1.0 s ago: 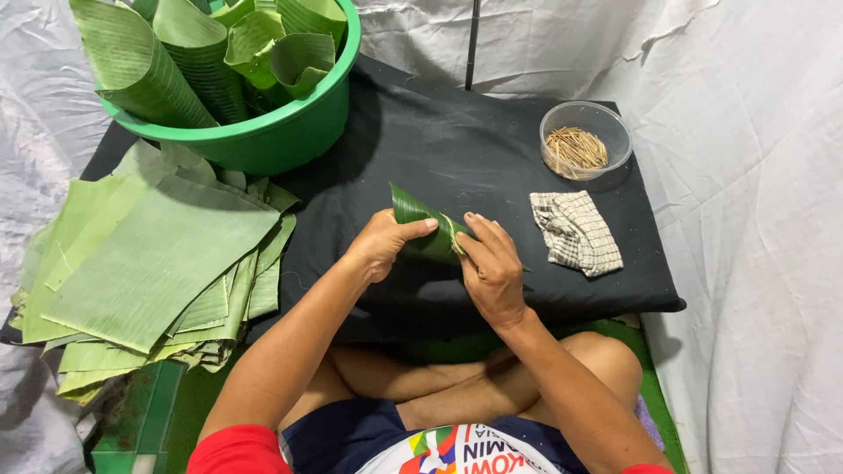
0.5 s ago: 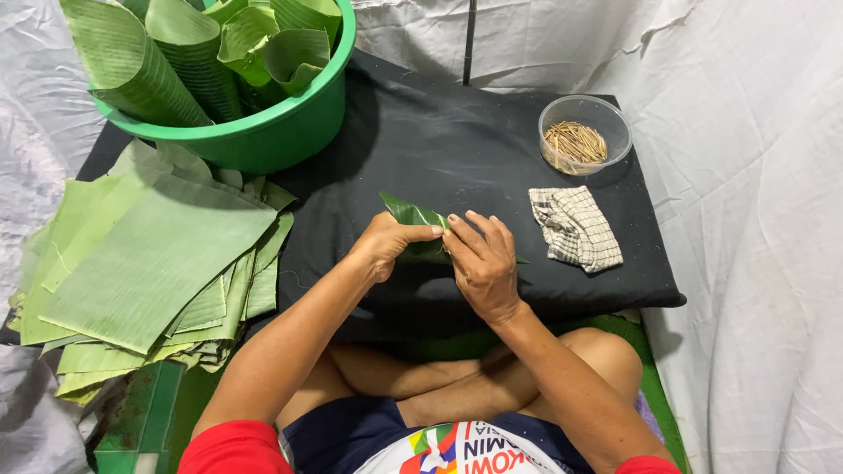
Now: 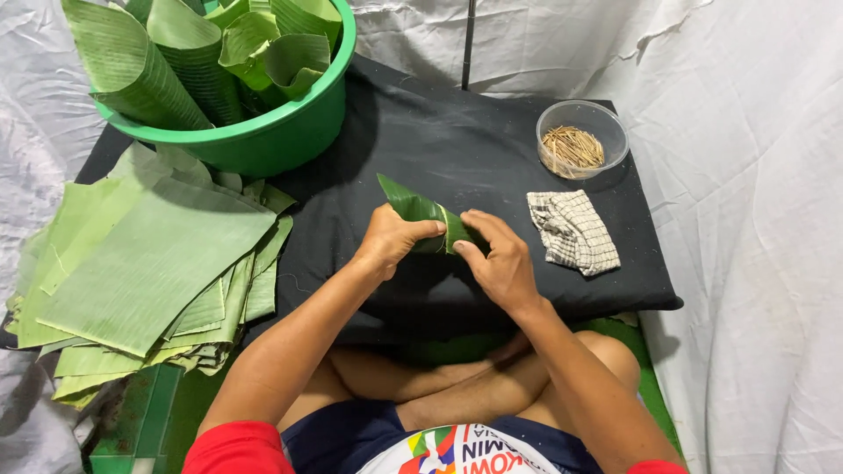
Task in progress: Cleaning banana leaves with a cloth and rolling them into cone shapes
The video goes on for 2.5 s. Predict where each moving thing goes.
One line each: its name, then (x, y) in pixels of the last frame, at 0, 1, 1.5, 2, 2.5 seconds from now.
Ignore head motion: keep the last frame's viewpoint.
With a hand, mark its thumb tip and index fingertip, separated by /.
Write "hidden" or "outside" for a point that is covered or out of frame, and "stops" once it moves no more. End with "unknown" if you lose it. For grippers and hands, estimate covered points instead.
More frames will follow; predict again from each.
rolled banana leaf cone: (432, 224) (488, 200) (495, 181) stops
left hand: (442, 229)/(432, 217) (495, 209)/(482, 197) (501, 188)/(488, 178) stops
right hand: (455, 243)/(461, 217) (562, 179)/(562, 163) (584, 148)/(581, 150) (578, 147)/(574, 145) (581, 132)/(578, 124)

